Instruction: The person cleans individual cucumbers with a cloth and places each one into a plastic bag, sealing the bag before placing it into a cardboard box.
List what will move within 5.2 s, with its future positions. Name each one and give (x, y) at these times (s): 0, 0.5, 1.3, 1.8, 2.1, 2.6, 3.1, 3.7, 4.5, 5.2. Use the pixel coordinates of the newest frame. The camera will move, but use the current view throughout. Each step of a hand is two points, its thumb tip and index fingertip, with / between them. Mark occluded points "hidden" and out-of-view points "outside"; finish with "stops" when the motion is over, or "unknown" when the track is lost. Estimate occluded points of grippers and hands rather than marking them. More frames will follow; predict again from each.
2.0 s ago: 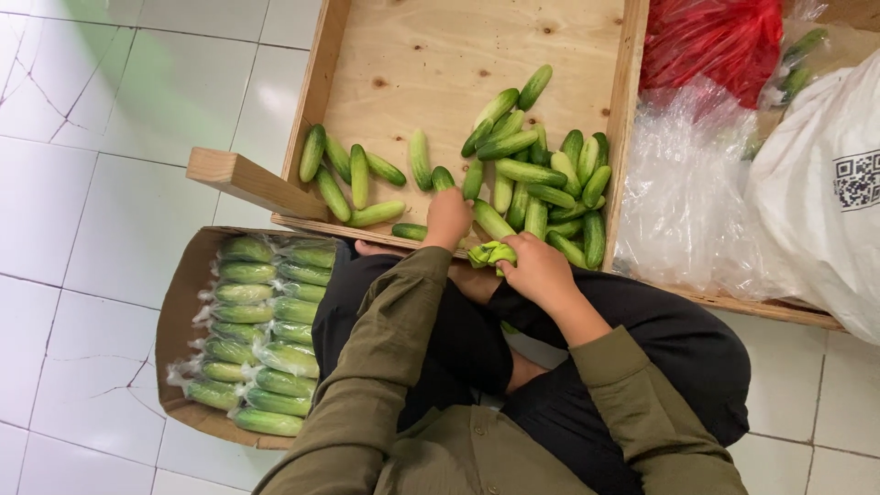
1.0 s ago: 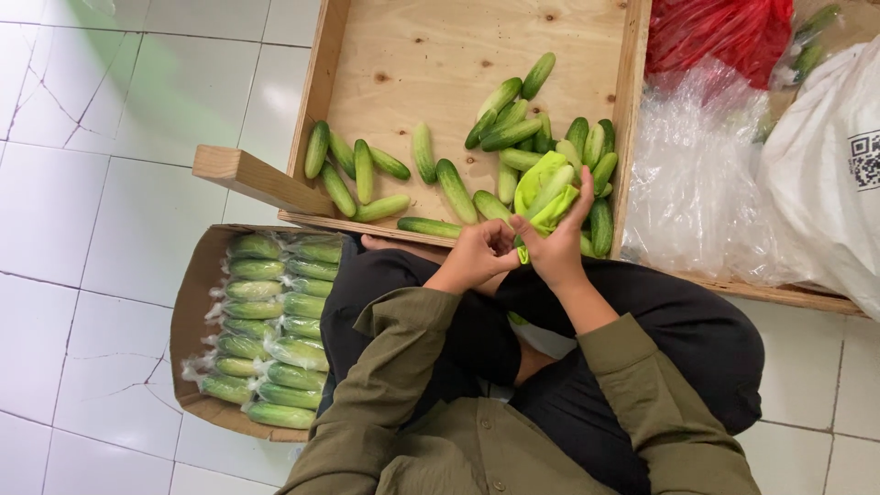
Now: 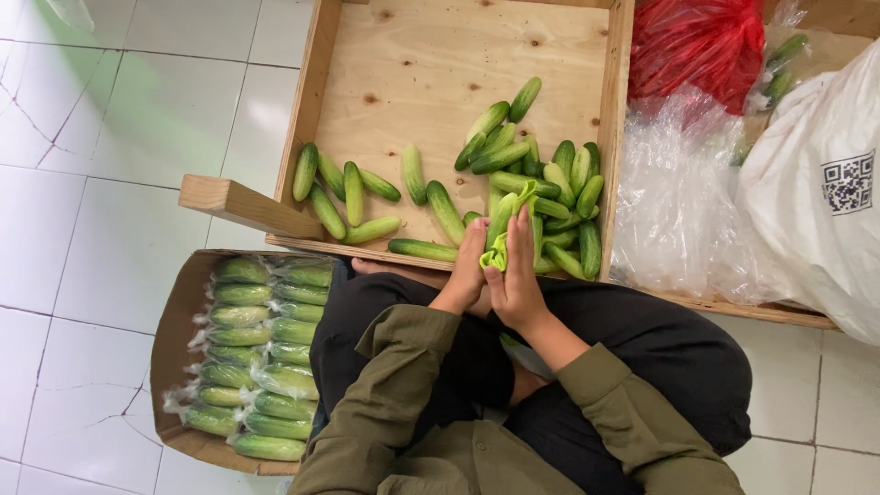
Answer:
green cucumber: (500, 224) (521, 276) (504, 266) (480, 248) (500, 269) (481, 245) (501, 252) (486, 246) stops
lime green cloth: (506, 237) (534, 230) (527, 219) (489, 237) (530, 216) (492, 236) (515, 220) (498, 223) stops
left hand: (478, 219)/(499, 222) (531, 254)/(533, 267) (507, 224)/(516, 238) (475, 211)/(482, 219) (506, 226)/(518, 230) (479, 211)/(491, 214) (502, 219)/(510, 237) (480, 213)/(488, 207) (475, 216)/(486, 213) (474, 218)/(482, 213)
right hand: (491, 267)/(513, 218) (547, 209)/(544, 210) (519, 231)/(540, 196) (465, 279)/(482, 238) (514, 236)/(535, 200) (475, 283)/(479, 236) (503, 250)/(518, 207) (479, 263)/(491, 218) (478, 253)/(486, 206) (477, 258)/(488, 211)

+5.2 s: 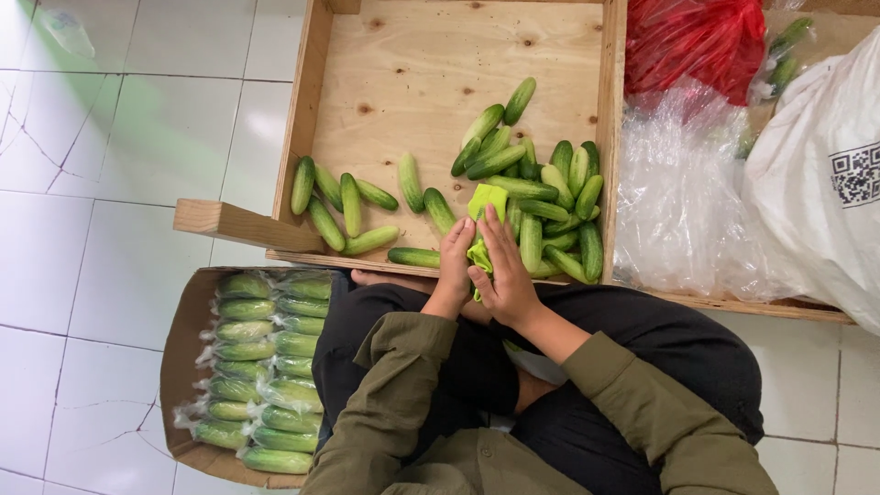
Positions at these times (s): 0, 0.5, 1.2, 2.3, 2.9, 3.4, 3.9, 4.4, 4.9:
green cucumber: (476, 253) (478, 250) (481, 258) (482, 268) (479, 264) (466, 248) (485, 235) (474, 238) (475, 258)
lime green cloth: (483, 228) (487, 244) (493, 233) (493, 214) (489, 212) (472, 241) (486, 221) (476, 235) (481, 263)
left hand: (468, 224)/(477, 219) (471, 221)/(482, 212) (478, 230)/(487, 222) (476, 225)/(486, 218) (473, 223)/(483, 224) (447, 214)/(457, 220) (471, 219)/(487, 226) (464, 217)/(475, 219) (453, 222)/(462, 215)
right hand: (466, 268)/(476, 220) (469, 293)/(480, 244) (468, 282)/(480, 239) (474, 251)/(482, 205) (467, 252)/(478, 209) (461, 277)/(473, 233) (475, 246)/(491, 204) (463, 268)/(477, 221) (468, 288)/(477, 243)

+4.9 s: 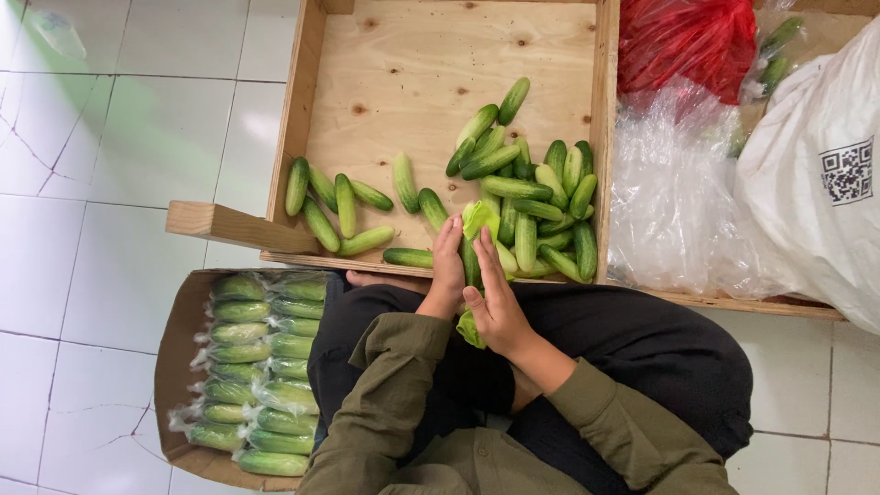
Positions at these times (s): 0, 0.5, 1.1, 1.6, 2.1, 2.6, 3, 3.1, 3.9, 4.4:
green cucumber: (472, 257) (483, 243) (466, 240) (461, 250) (462, 250) (464, 252) (461, 253) (460, 253) (456, 245) (459, 242)
left hand: (449, 221)/(458, 214) (470, 221)/(486, 225) (457, 213)/(471, 205) (441, 211)/(463, 215) (440, 214)/(462, 214) (446, 215)/(473, 216) (437, 220)/(479, 209) (437, 215)/(480, 201) (431, 215)/(463, 195) (440, 216)/(453, 208)
right hand: (464, 287)/(473, 241) (476, 260)/(485, 217) (467, 287)/(471, 242) (453, 279)/(457, 229) (454, 278)/(459, 228) (461, 297)/(466, 247) (451, 285)/(458, 232) (449, 283)/(456, 230) (447, 283)/(456, 229) (450, 278)/(460, 225)

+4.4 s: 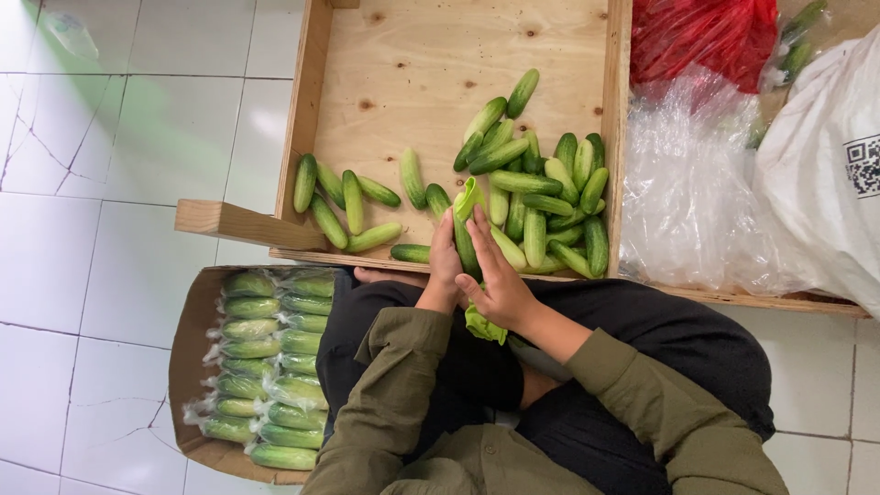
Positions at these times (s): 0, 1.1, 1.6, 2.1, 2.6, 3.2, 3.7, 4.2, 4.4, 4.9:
green cucumber: (465, 238) (459, 229) (463, 237) (461, 234) (468, 240) (449, 233) (433, 237) (471, 276) (534, 278) (620, 327)
lime green cloth: (476, 261) (480, 256) (475, 256) (477, 256) (480, 258) (478, 266) (483, 293) (496, 236) (482, 249) (482, 249)
left hand: (446, 212)/(459, 204) (446, 207)/(453, 208) (437, 213)/(452, 214) (450, 212)/(463, 205) (453, 208)/(475, 201) (427, 205)/(453, 185) (406, 218)/(433, 195) (454, 248)/(486, 238) (517, 260)/(547, 252) (638, 233)/(653, 211)
right hand: (455, 275)/(465, 221) (452, 299)/(464, 243) (453, 268)/(465, 215) (455, 280)/(468, 226) (462, 287)/(478, 230) (460, 280)/(466, 230) (489, 291)/(478, 272) (490, 270)/(491, 254) (527, 297)/(545, 267) (620, 338)/(607, 318)

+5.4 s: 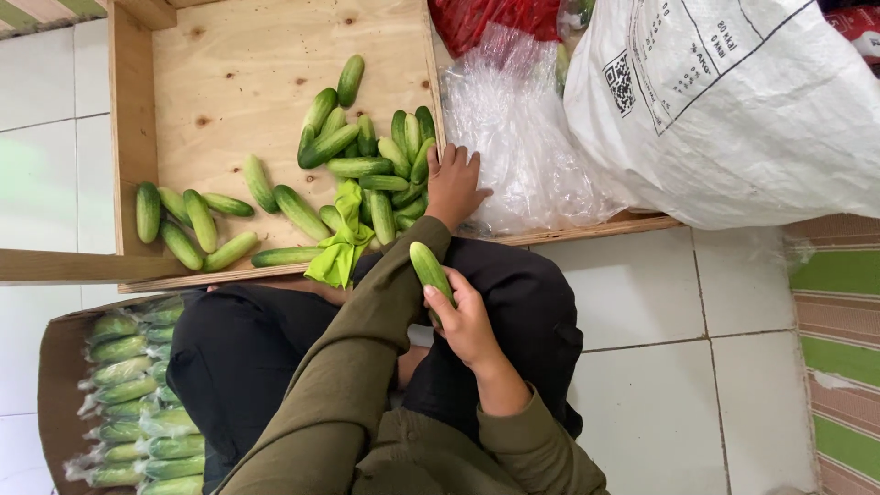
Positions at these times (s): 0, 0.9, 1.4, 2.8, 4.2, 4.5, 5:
green cucumber: (432, 279) (431, 270) (341, 316) (310, 435) (285, 445) (304, 409) (235, 302)
clear plastic bag: hidden (399, 277) (317, 298) (323, 351) (275, 424) (277, 423) (214, 234)
left hand: (487, 196)/(476, 157) (362, 326)/(367, 304) (293, 297)/(312, 277) (304, 365)/(302, 357) (315, 417)/(314, 407) (326, 442)/(324, 380) (236, 284)/(240, 253)
right hand: (428, 287)/(424, 272) (394, 281)/(423, 255) (318, 342)/(332, 307) (308, 443)/(320, 430) (262, 438)/(266, 447) (262, 462)/(265, 471) (289, 302)/(298, 257)

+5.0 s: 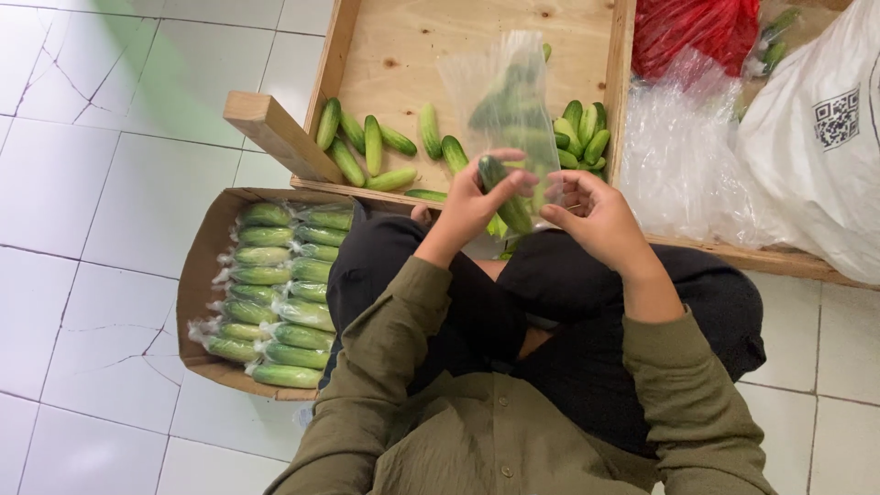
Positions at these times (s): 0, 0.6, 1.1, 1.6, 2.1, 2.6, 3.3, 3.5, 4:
green cucumber: (505, 195) (486, 146) (477, 152) (476, 161) (496, 151) (479, 166) (490, 198) (497, 214) (493, 222)
clear plastic bag: (506, 131) (484, 93) (465, 103) (455, 114) (472, 99) (453, 117) (503, 143) (538, 169) (542, 183)
left hand: (524, 176)/(526, 153) (497, 114)/(497, 103) (471, 111)/(482, 114) (473, 125)/(486, 133) (487, 139)/(491, 123) (485, 130)/(476, 121) (511, 152)/(517, 159) (545, 192)/(540, 196) (548, 199)/(534, 215)
right hand: (538, 213)/(550, 178) (507, 184)/(511, 178) (531, 172)/(528, 168) (489, 201)/(485, 191) (511, 182)/(519, 183) (493, 209)/(511, 188) (524, 176)/(525, 151) (539, 165)/(542, 154) (566, 182)/(553, 140)

